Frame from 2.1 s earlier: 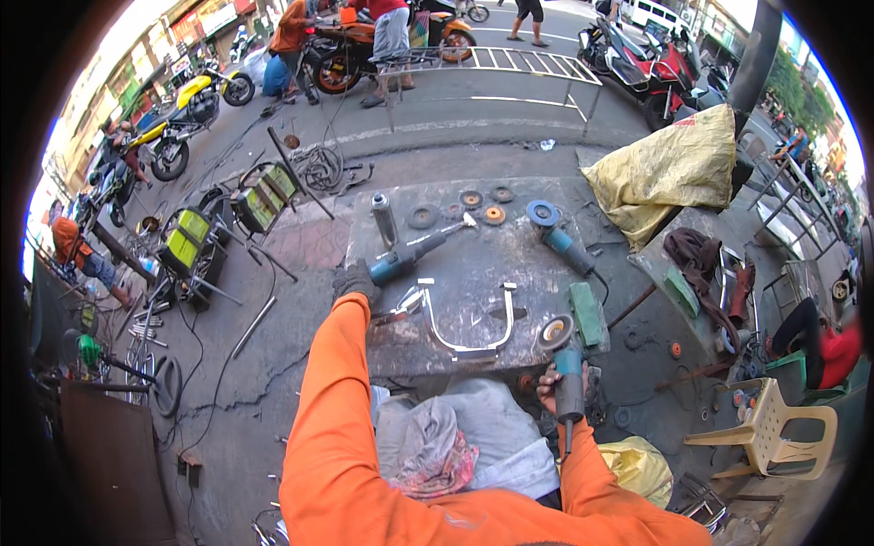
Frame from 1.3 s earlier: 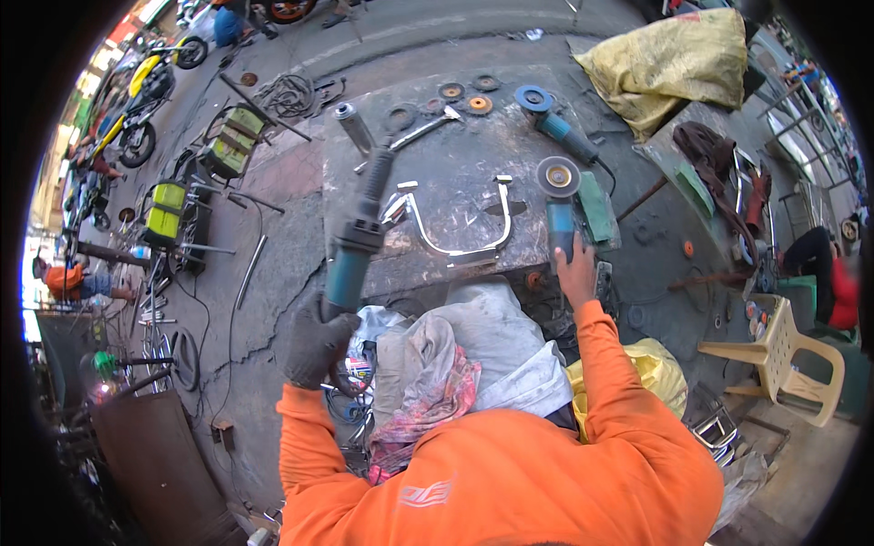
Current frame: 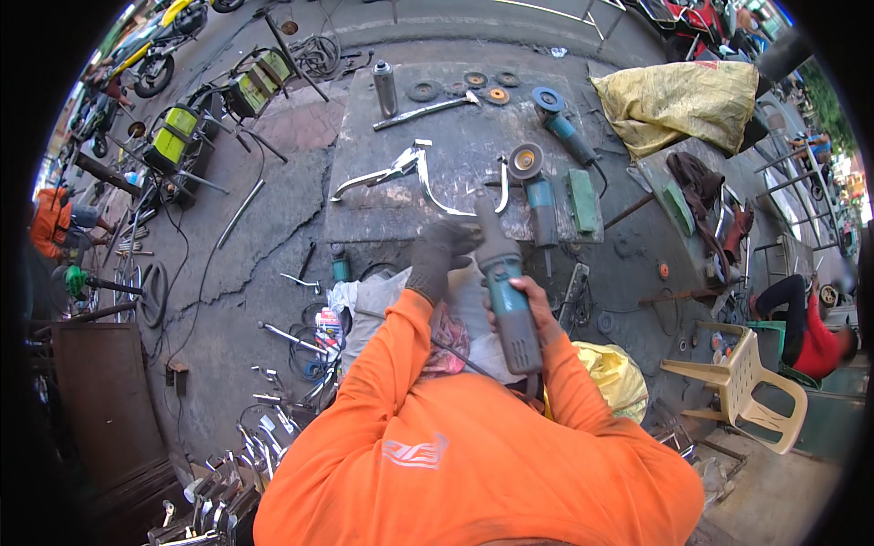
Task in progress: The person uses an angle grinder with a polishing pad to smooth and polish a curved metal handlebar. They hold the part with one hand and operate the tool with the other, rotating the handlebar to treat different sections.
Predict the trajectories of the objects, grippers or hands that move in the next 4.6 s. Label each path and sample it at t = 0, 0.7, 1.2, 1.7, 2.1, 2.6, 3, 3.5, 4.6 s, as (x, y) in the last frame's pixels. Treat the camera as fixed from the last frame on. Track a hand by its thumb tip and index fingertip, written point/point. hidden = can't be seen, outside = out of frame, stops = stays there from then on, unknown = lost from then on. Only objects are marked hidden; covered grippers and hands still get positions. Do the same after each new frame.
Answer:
teal and grey straight die grinder: (503, 277) (538, 261) (469, 280) (463, 265) (460, 264) (453, 265) (453, 266) (453, 263) (458, 260)
curved chrome U-shaped part: (432, 199) (347, 142) (408, 185) (398, 188) stops
left hand: (463, 242)/(462, 231) (360, 164)/(363, 170) (371, 171)/(377, 160) (360, 156)/(373, 152) (372, 154)/(380, 152) (360, 159)/(369, 154) (359, 160)/(368, 154) (358, 161)/(367, 154) (365, 156)/(372, 153)
right hand: (514, 280)/(487, 285) (547, 272)/(523, 278) (466, 281)/(468, 292) (457, 270)/(462, 277) (453, 272)/(457, 275) (446, 271)/(449, 276) (447, 273)/(450, 277) (447, 272)/(452, 275) (452, 262)/(460, 272)

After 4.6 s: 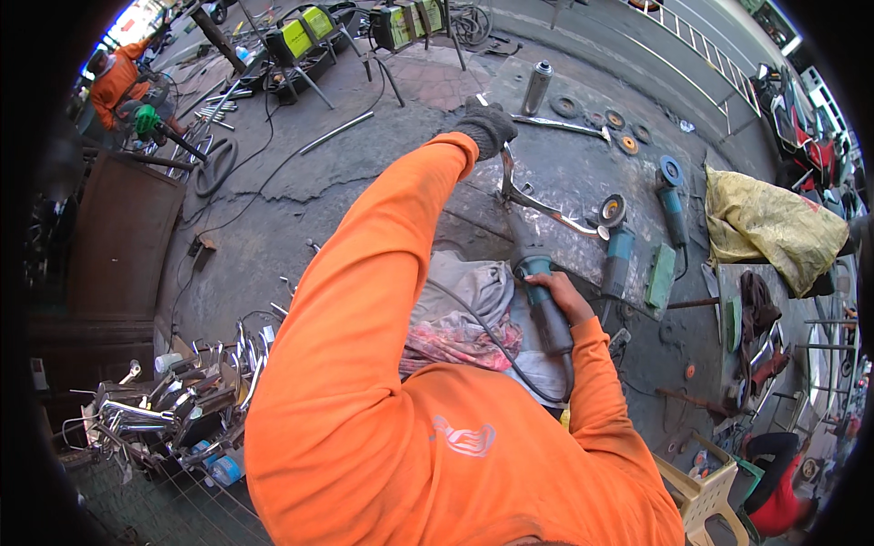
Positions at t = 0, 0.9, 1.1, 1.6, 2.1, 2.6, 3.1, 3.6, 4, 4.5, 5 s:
left hand: (495, 139)/(501, 139) (494, 141)/(500, 141) (489, 141)/(496, 140) (485, 145)/(494, 140) (487, 141)/(500, 137) (494, 138)/(499, 140) (496, 137)/(505, 140) (496, 137)/(505, 139) (496, 134)/(503, 136) (504, 145)/(507, 138) (482, 117)/(481, 120)
right hand: (531, 275)/(531, 287) (534, 273)/(532, 287) (534, 271)/(533, 287) (534, 271)/(530, 283) (530, 270)/(528, 282) (532, 274)/(530, 285) (534, 274)/(530, 286) (537, 271)/(531, 284) (536, 272)/(529, 282) (519, 273)/(507, 266) (528, 267)/(523, 282)

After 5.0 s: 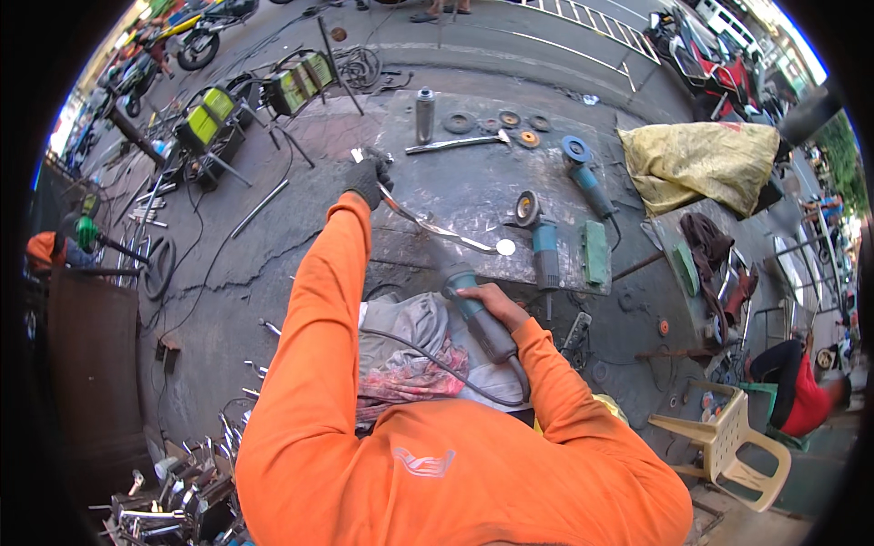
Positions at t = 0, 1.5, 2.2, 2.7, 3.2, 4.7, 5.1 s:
curved chrome U-shaped part: (410, 217) (423, 218) (420, 218) (422, 218) (426, 219) (421, 214) (403, 198)
left hand: (379, 160)/(379, 163) (398, 145)/(396, 151) (395, 144)/(394, 152) (388, 149)/(389, 154) (398, 147)/(397, 152) (395, 152)/(387, 157) (391, 149)/(380, 149)
right hand: (459, 288)/(461, 304) (449, 291)/(449, 291) (449, 284)/(444, 285) (461, 283)/(455, 292) (466, 283)/(462, 300) (474, 291)/(471, 303) (488, 304)/(475, 314)

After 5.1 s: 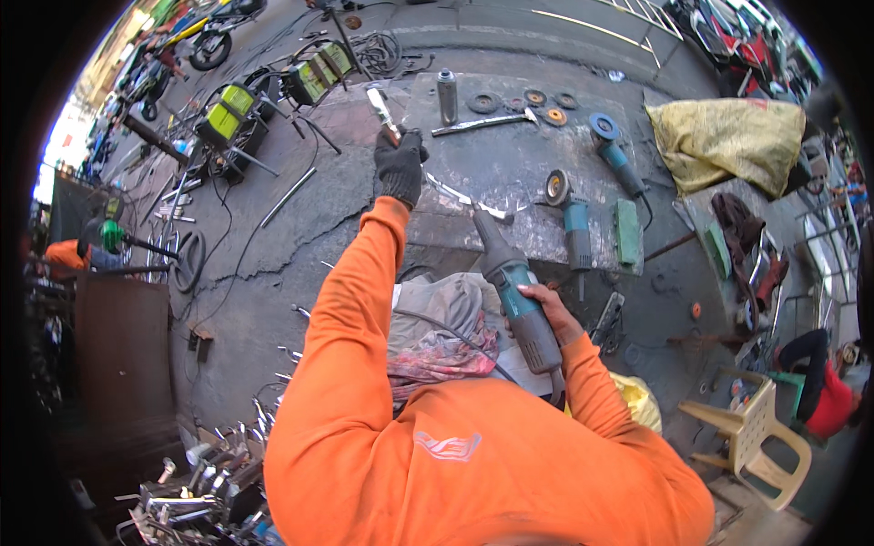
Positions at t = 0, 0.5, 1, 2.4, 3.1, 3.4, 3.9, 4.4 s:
teal and grey straight die grinder: (511, 280) (490, 258) (478, 248) (491, 267) (471, 267) stops
curved chrome U-shaped part: (432, 180) (434, 206) (439, 210) (432, 224) (434, 229) stops
left hand: (416, 132)/(405, 133) (421, 198)/(415, 198) (423, 212)/(411, 210) (419, 247)/(411, 229) (413, 260)/(410, 247) (408, 252)/(399, 247) (409, 253)/(406, 254) (413, 262)/(406, 266)
right hand: (520, 285)/(507, 295) (497, 252)/(481, 270) (486, 243)/(471, 261) (493, 261)/(481, 276) (470, 262)/(461, 276) stops

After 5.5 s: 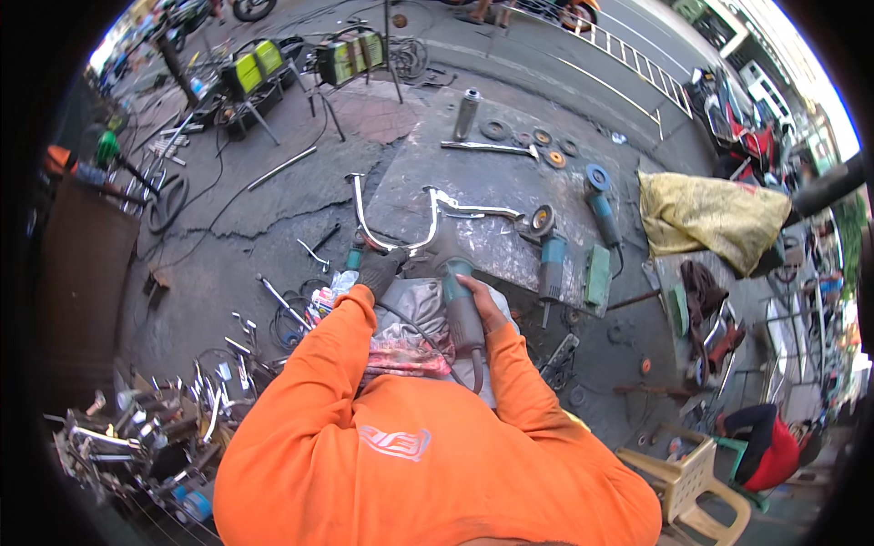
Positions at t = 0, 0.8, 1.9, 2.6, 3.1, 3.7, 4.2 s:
teal and grey straight die grinder: (457, 280) (457, 277) (456, 273) (502, 271) (464, 288) (455, 286) (449, 282)
curved chrome U-shaped part: (432, 233) (432, 232) (431, 232) (403, 191) (370, 210) (373, 205) (377, 198)
left hand: (402, 251)/(401, 256) (405, 252)/(402, 255) (404, 251)/(401, 251) (397, 137)/(396, 142) (355, 158)/(358, 167) (365, 152)/(365, 162) (380, 146)/(375, 153)
right hand: (458, 275)/(448, 285) (463, 270)/(453, 277) (460, 267)/(449, 279) (516, 272)/(491, 279) (467, 282)/(455, 292) (455, 280)/(447, 292) (455, 282)/(444, 290)

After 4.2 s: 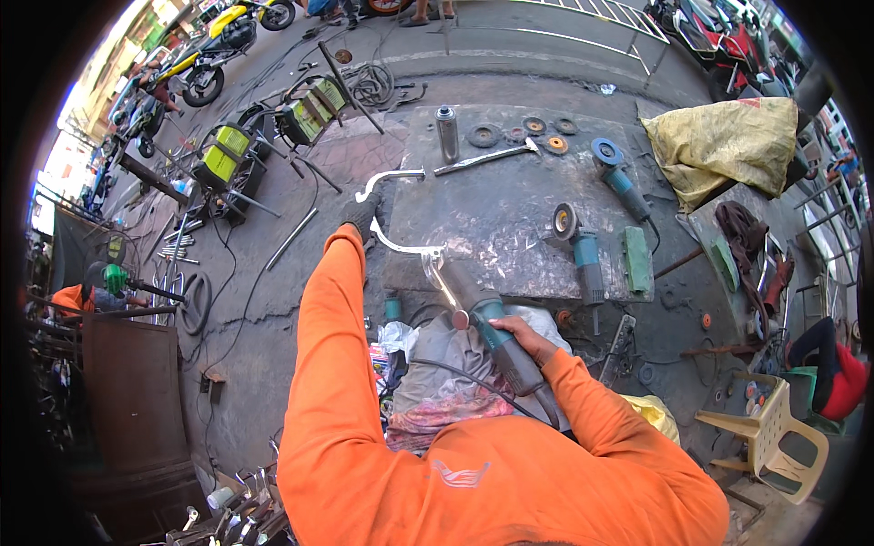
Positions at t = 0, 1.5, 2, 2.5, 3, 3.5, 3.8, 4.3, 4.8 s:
teal and grey straight die grinder: (489, 318) (489, 322) (485, 320) (493, 315) (487, 313) (485, 312) (478, 302) stops
curved chrome U-shaped part: (392, 246) (390, 241) (449, 226) (442, 224) (456, 242) (470, 241) (467, 235) (446, 236) (435, 240)
left hand: (374, 194)/(373, 203) (408, 180)/(397, 187) (450, 239)/(435, 229) (436, 215)/(431, 207) (458, 246)/(451, 236) (467, 251)/(462, 237) (462, 244)/(458, 230) (448, 244)/(441, 229) (430, 243)/(427, 234)
right hand: (495, 318)/(486, 327) (490, 316)/(484, 330) (486, 313)/(482, 325) (491, 304)/(491, 320) (486, 303)/(484, 316) (478, 311)/(483, 323) (477, 321)/(473, 318) (479, 299)/(469, 311) (494, 297)/(468, 320)

